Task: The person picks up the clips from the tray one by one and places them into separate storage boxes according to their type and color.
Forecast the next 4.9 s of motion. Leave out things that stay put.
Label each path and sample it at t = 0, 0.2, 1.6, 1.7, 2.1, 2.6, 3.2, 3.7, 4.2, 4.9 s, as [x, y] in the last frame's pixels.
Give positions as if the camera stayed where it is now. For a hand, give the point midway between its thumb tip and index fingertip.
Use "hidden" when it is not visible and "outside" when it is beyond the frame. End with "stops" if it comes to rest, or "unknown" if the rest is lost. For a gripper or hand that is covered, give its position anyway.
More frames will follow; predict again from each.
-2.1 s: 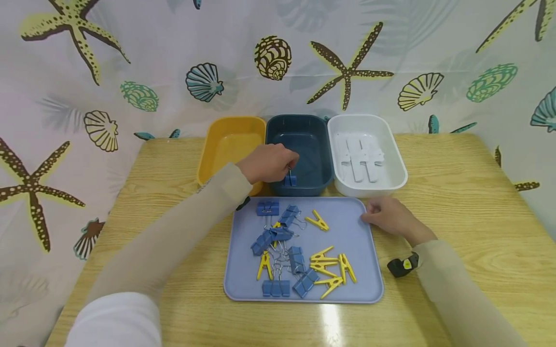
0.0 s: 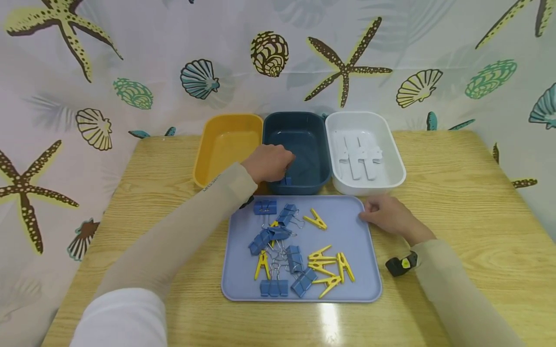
left hand: [288, 169] [288, 170] [284, 165] [284, 165] [282, 166] [281, 169] [276, 170] [271, 177] [269, 186] [268, 199]

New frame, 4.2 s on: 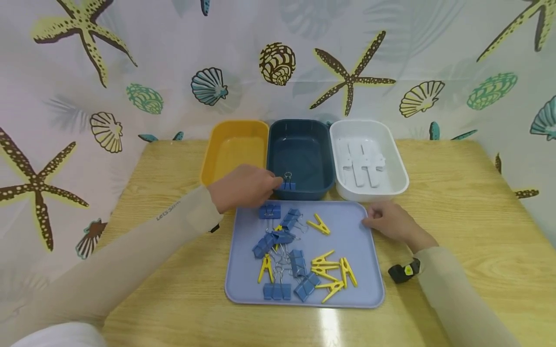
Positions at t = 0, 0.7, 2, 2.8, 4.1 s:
blue binder clip: [269, 211] [269, 211] [270, 215] [259, 227] [265, 223]
left hand: [275, 190] [273, 203] [271, 212] [268, 215] [275, 209]

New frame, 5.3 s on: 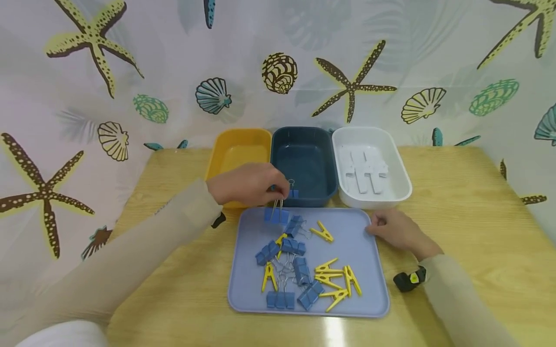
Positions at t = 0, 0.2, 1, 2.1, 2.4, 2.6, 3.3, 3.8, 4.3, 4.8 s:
blue binder clip: [276, 216] [279, 212] [287, 199] [298, 186] [301, 185] [302, 184] [307, 186] [310, 188] stops
left hand: [285, 199] [286, 195] [294, 184] [302, 172] [305, 171] [307, 170] [311, 172] [315, 175] [316, 177] [318, 180]

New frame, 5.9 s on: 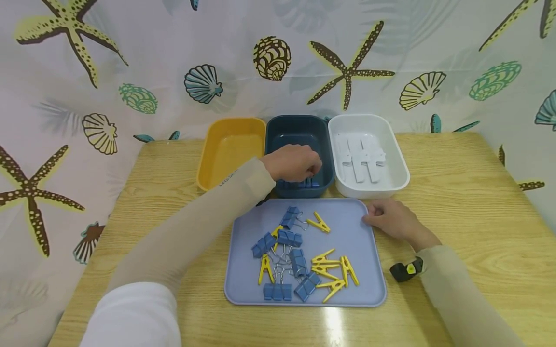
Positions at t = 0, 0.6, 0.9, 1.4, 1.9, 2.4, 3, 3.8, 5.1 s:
left hand: [314, 176] [311, 175] [310, 175] [311, 172] [310, 172] [308, 173] [305, 174] [302, 178] [305, 196]

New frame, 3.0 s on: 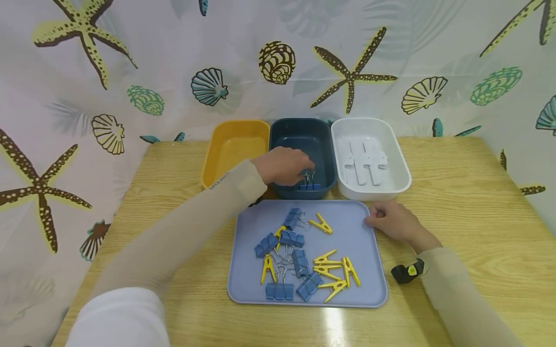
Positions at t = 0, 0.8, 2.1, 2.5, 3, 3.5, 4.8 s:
left hand: [308, 176] [306, 179] [308, 197] [307, 203] [307, 206] [307, 210] [305, 217]

